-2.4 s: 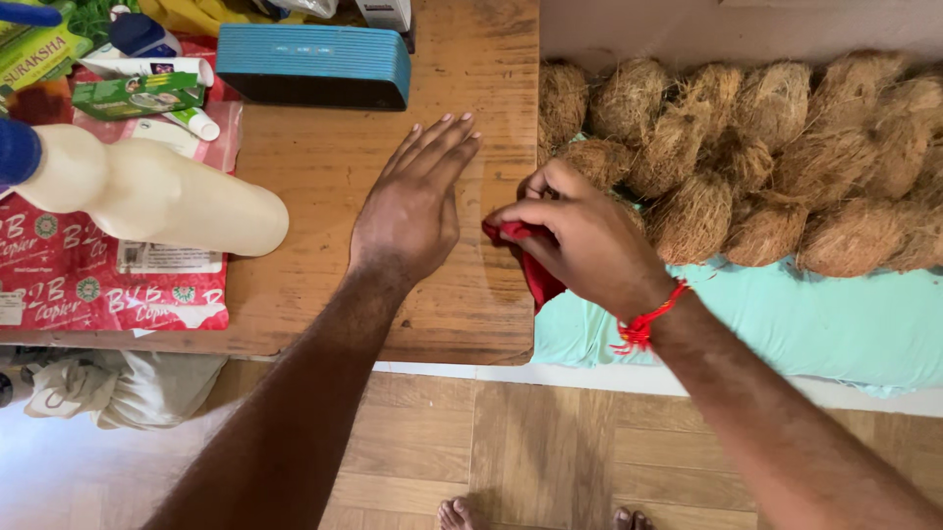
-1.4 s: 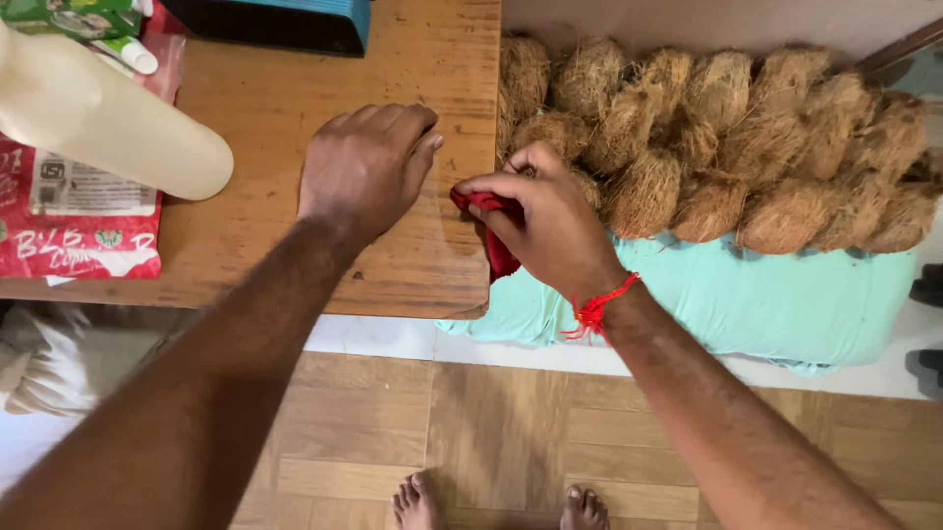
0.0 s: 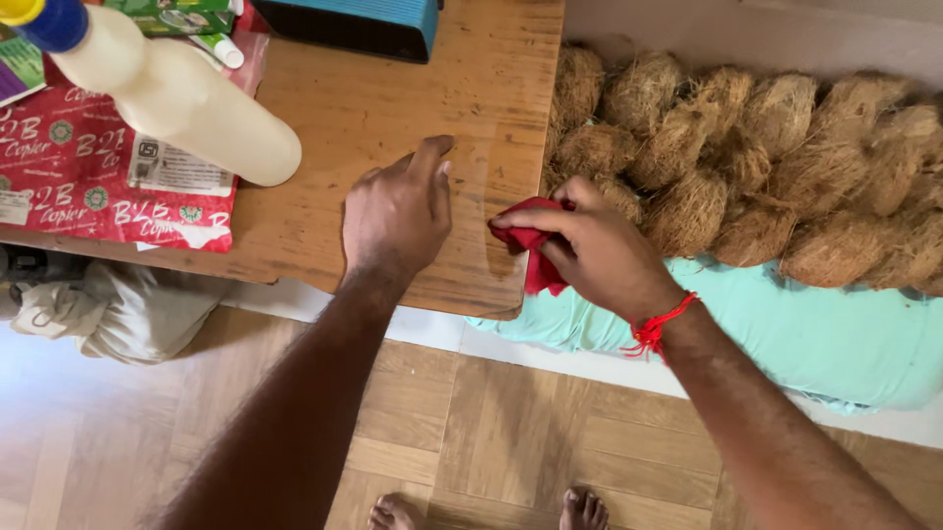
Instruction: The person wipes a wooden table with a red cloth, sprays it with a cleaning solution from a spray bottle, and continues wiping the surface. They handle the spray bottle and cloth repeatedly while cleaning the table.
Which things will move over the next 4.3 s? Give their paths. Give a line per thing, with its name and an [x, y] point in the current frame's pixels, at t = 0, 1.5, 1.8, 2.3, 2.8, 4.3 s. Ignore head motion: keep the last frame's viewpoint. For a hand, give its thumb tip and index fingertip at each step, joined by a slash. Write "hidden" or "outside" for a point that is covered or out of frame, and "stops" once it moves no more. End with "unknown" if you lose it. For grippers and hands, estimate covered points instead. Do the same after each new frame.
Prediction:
red cloth: [535, 247] [540, 288] [521, 233] [520, 221] [520, 233] [493, 293]
right hand: [535, 251]/[503, 222] [534, 272]/[498, 261] [510, 218]/[492, 187] [506, 214]/[490, 188] [515, 216]/[497, 192] [504, 270]/[490, 241]

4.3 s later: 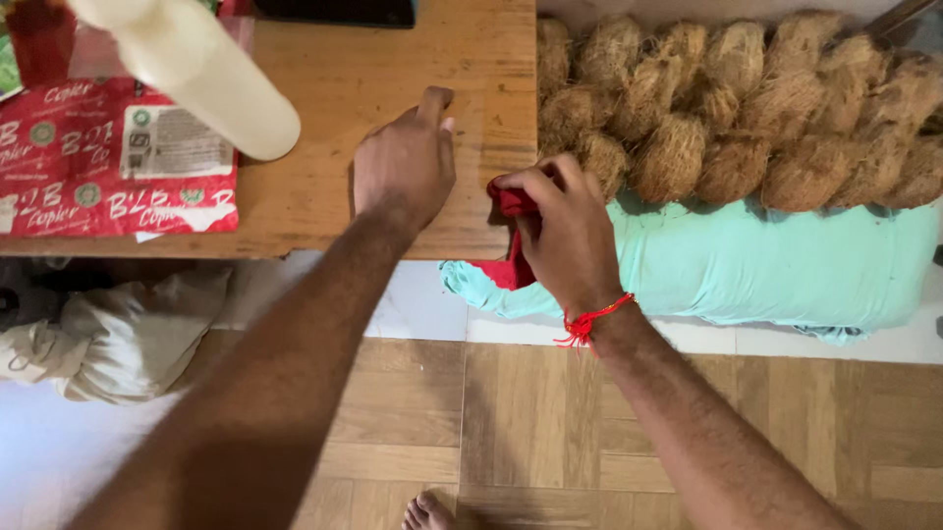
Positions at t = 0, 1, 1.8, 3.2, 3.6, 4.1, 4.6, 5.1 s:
red cloth: [510, 238] [509, 237] [462, 276] [429, 282] [428, 282] [425, 274] [499, 281] [557, 224]
left hand: [446, 128]/[440, 108] [401, 165]/[404, 139] [396, 155]/[384, 159] [387, 159]/[391, 143] [385, 157]/[391, 140] [381, 155]/[390, 141] [386, 149]/[392, 137] [389, 140]/[397, 120]
right hand: [517, 216]/[502, 185] [513, 220]/[502, 195] [505, 256]/[524, 258] [469, 255]/[485, 253] [476, 253]/[492, 251] [458, 252]/[473, 246] [553, 243]/[567, 225] [566, 182]/[563, 160]

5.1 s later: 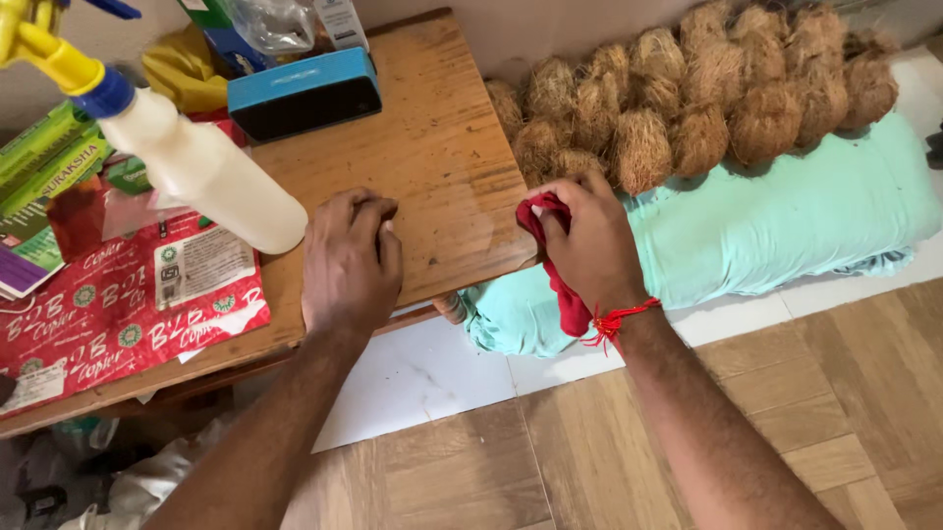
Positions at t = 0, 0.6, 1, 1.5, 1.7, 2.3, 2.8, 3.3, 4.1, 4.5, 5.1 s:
red cloth: [551, 253] [511, 165] [507, 159] [504, 163] [502, 161] [502, 170] [503, 170] [519, 167] [509, 147] [505, 162] [496, 144]
left hand: [388, 228]/[391, 211] [399, 242]/[401, 199] [401, 247]/[405, 199] [399, 243]/[403, 199] [397, 244]/[403, 204] [408, 231]/[403, 224] [425, 205]/[405, 168] stops
right hand: [545, 216]/[536, 199] [517, 170]/[506, 151] [515, 169]/[507, 141] [513, 172]/[505, 144] [510, 171]/[505, 144] [504, 179]/[499, 152] [504, 180]/[497, 152] [493, 136]/[481, 122] [483, 107]/[471, 90] [488, 148]/[475, 132] [481, 129]/[470, 112]

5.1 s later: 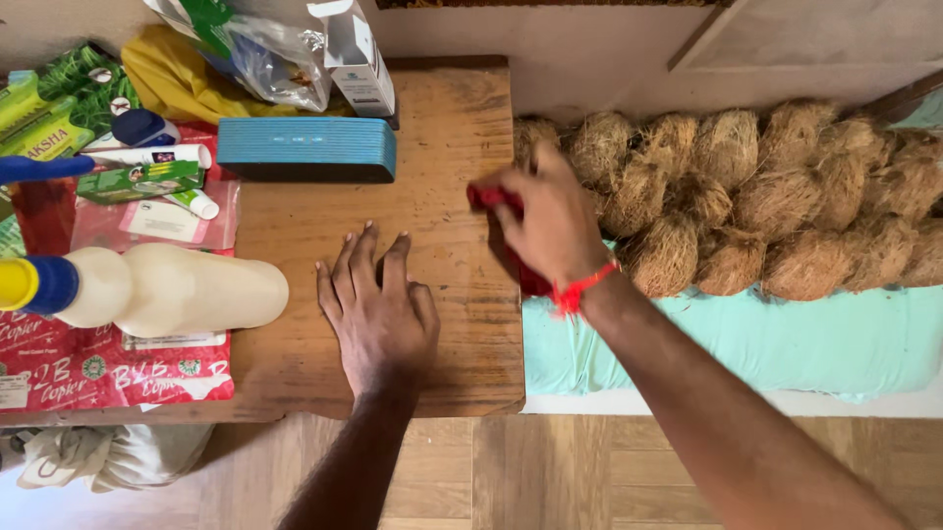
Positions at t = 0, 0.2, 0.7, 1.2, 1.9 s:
red cloth: [504, 228] [507, 248] [517, 234] [523, 211] [495, 263]
right hand: [494, 205]/[486, 185] [493, 223]/[485, 202] [503, 189]/[490, 169] [496, 144]/[488, 125] [492, 267]/[477, 247]

